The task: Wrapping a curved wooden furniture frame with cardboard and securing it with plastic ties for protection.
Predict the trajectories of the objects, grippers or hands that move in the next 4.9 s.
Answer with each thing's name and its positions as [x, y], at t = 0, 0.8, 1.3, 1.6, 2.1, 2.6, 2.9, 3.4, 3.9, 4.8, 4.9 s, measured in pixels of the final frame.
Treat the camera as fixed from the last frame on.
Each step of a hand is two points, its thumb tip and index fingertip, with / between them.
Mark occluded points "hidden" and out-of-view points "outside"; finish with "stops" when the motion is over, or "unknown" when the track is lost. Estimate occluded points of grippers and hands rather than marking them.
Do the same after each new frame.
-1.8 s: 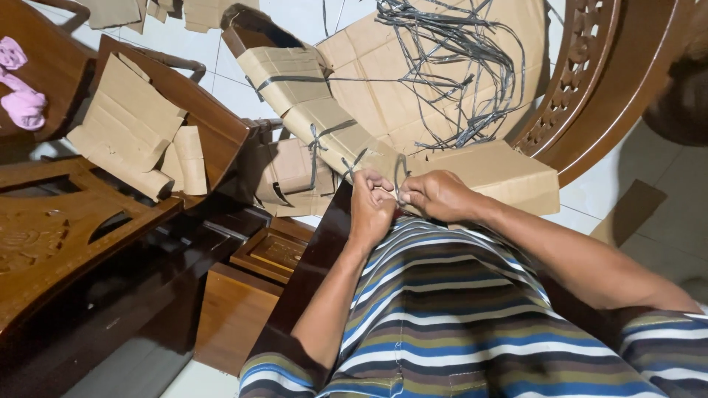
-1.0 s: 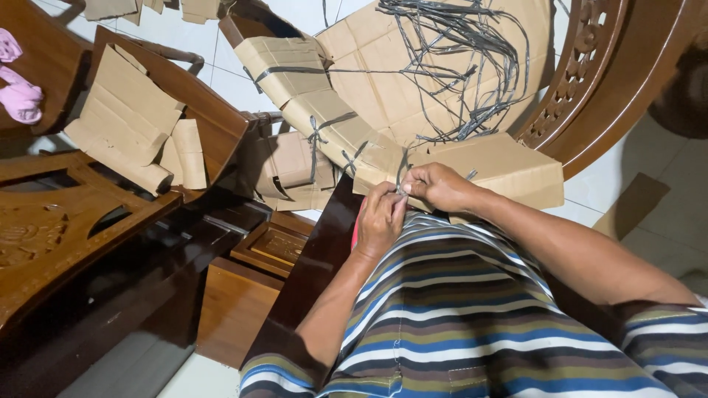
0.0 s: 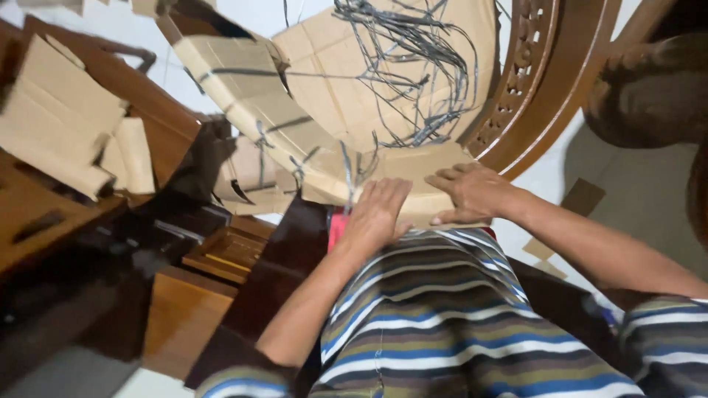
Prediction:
folded brown cardboard piece: [426, 182] [430, 169] [427, 170] [429, 172] [440, 174] [457, 178] [457, 178] [447, 187] [431, 192] stops
short grey plastic tie: hidden hidden [425, 143] [430, 121] [530, 66] [462, 190] [458, 207] [447, 183] [445, 180] [430, 169] [430, 168]
left hand: [410, 226]/[411, 183] [435, 220]/[428, 186] [436, 193]/[432, 190] [444, 206]/[433, 193] [440, 214]/[438, 174] [427, 170]/[450, 172] [396, 187]/[418, 184] [453, 184]/[447, 192] [450, 189]/[448, 195] [453, 190]/[448, 189] [455, 191]/[449, 187]
right hand: [431, 223]/[427, 184] [453, 221]/[441, 185] [440, 150]/[434, 146] [439, 118]/[443, 122] [548, 40]/[524, 65] [500, 206]/[501, 210] [506, 220]/[511, 227] [493, 244]/[491, 235] [446, 184]/[437, 178] [429, 176]/[434, 161] [432, 174]/[434, 169]

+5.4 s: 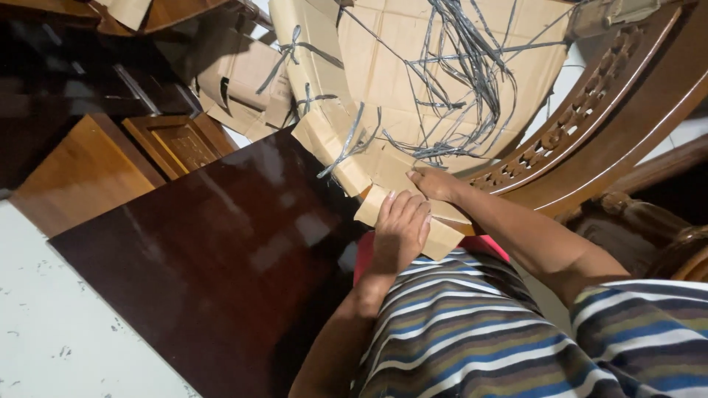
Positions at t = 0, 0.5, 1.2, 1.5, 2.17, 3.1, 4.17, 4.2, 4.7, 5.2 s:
folded brown cardboard piece: [412, 199] [413, 195] [416, 190] [413, 188] [419, 179] [414, 188] stops
short grey plastic tie: [420, 177] [436, 177] [443, 18] hidden hidden hidden hidden hidden hidden hidden
long grey plastic tie: hidden hidden hidden [502, 72] [500, 97] [521, 75] [415, 201] [417, 201] [432, 215] [417, 221]
left hand: [431, 215]/[429, 204] [440, 217]/[429, 207] [445, 208]/[426, 216] [440, 202]/[427, 205] [445, 192]/[436, 200] [442, 203]/[430, 202] [420, 212]/[429, 215] [420, 213]/[429, 217] [419, 239]/[424, 245] [410, 244]/[418, 251]
right hand: [405, 172]/[411, 172] [436, 131]/[433, 134] outside/[455, 8] [514, 85]/[504, 94] [514, 108]/[514, 113] [523, 96]/[529, 91] [435, 229]/[429, 222] [440, 225]/[434, 215] [444, 189]/[444, 198] [415, 176]/[421, 153]

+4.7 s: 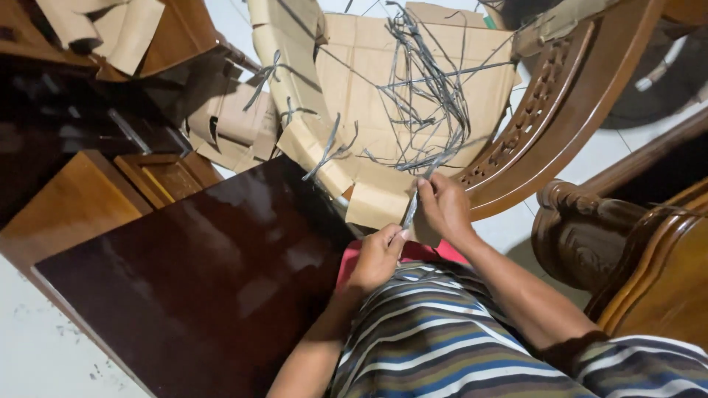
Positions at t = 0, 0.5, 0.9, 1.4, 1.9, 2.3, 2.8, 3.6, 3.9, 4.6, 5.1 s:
folded brown cardboard piece: [393, 197] [393, 197] [396, 212] [402, 219] [404, 224] [405, 229] [400, 223] [397, 226] [396, 225] [397, 225] [403, 229]
long grey plastic tie: [412, 208] [399, 217] [399, 219] [404, 218] [411, 215] [411, 216] [427, 218] [425, 217] [423, 219] [435, 210] [434, 225]
left hand: [403, 233]/[408, 239] [395, 241]/[403, 248] [395, 239]/[400, 251] [390, 250]/[399, 263] [389, 251]/[397, 271] [391, 249]/[396, 265] [384, 209]/[378, 216] [387, 212]/[358, 218] [390, 198]/[357, 207] [389, 210]/[358, 207] [389, 210]/[365, 206]
right hand: [419, 180]/[420, 191] [392, 173]/[396, 155] [371, 180]/[384, 182] [367, 168]/[378, 173] [365, 160]/[372, 175] [366, 162]/[372, 175] [362, 160]/[366, 176] [362, 157]/[367, 179] [360, 156]/[368, 180] [363, 156]/[368, 174] [373, 174]/[371, 180]

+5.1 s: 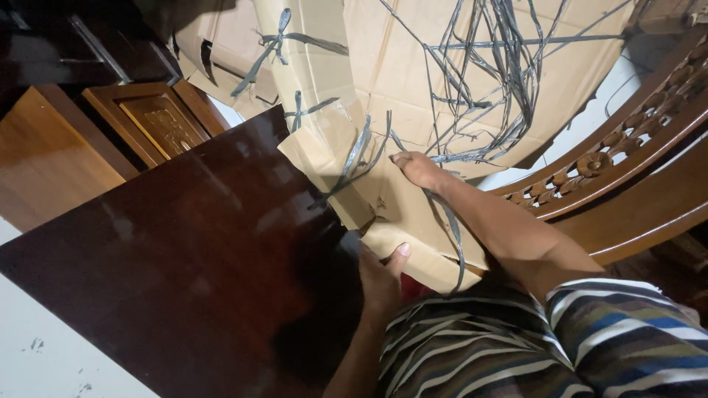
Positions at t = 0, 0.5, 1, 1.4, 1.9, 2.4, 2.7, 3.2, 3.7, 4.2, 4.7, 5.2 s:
folded brown cardboard piece: [418, 227] [417, 230] [419, 224] [418, 224] [420, 220] [416, 214] [414, 213] [415, 215] [413, 217] [427, 223] [437, 219] [431, 217]
long grey plastic tie: [456, 232] [462, 237] [473, 234] [473, 237] [477, 230] [481, 229] [471, 219] [474, 222] [474, 222] [489, 234] [501, 225] [493, 223]
left hand: [410, 241]/[380, 221] [408, 244]/[378, 233] [408, 244]/[380, 232] [404, 246]/[377, 236] [414, 250]/[360, 243] [493, 269]/[464, 239] [482, 247]/[464, 247] [481, 247]/[463, 244] [483, 247]/[461, 247] [424, 306]/[422, 301] [425, 243]/[421, 237] [430, 241]/[424, 239]
right hand: [396, 157]/[391, 161] [415, 169]/[414, 174] [453, 190]/[459, 198] [456, 193]/[461, 199] [440, 171]/[453, 191] [453, 176]/[459, 192] [462, 188]/[461, 192] [453, 185]/[451, 184] [438, 180]/[459, 189] [427, 175]/[458, 192] [433, 170]/[463, 187] [440, 169]/[460, 185]

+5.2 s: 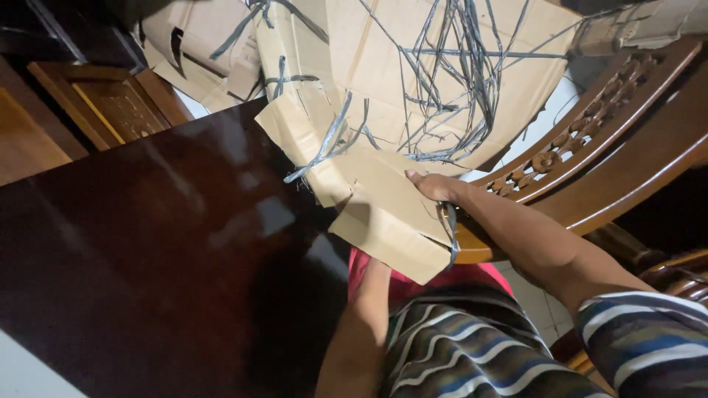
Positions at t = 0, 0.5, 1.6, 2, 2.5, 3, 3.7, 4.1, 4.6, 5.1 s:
long grey plastic tie: [452, 224] [456, 252] [400, 279] [413, 259] [415, 250] [416, 257] [441, 260] [448, 256] [462, 258] [456, 254]
left hand: [394, 243]/[388, 241] [373, 260]/[366, 262] [392, 309]/[396, 308] [430, 261]/[433, 261] [426, 258]/[431, 254] [409, 260]/[428, 256] [432, 274]/[427, 270] [438, 268]/[427, 265] [443, 271]/[431, 270] [449, 259]/[435, 261]
right hand: [405, 169]/[423, 188] [431, 203]/[424, 205] [419, 256]/[423, 236] [407, 269]/[421, 257] [408, 265]/[416, 276] [414, 272]/[410, 284] [456, 272]/[448, 271] [459, 264]/[450, 277] [463, 281]/[468, 270] [434, 276]/[458, 267]

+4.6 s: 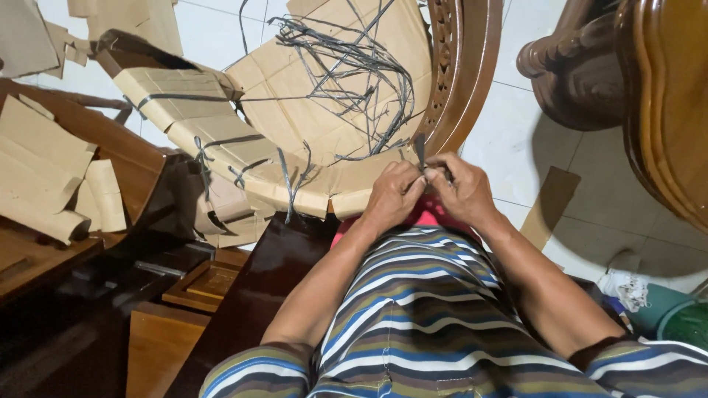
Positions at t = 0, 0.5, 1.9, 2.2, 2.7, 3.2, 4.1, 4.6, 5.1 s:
long grey plastic tie: [420, 161] [422, 163] [410, 178] [409, 175] [409, 172] [408, 172] [432, 181] [417, 172] [427, 172]
left hand: [424, 181]/[419, 188] [424, 171]/[420, 181] [398, 190]/[394, 189] [381, 152]/[379, 155] [394, 137]/[396, 144] [369, 153]/[347, 146] [432, 179]/[438, 176] [427, 190]/[427, 186] [424, 181]/[425, 183]
right hand: [429, 173]/[427, 164] [422, 189]/[427, 169] [421, 190]/[416, 187] [431, 201]/[425, 201] [429, 183]/[426, 202] [420, 190]/[420, 208] [446, 193]/[429, 204] [425, 160]/[427, 184] [432, 182]/[429, 173]

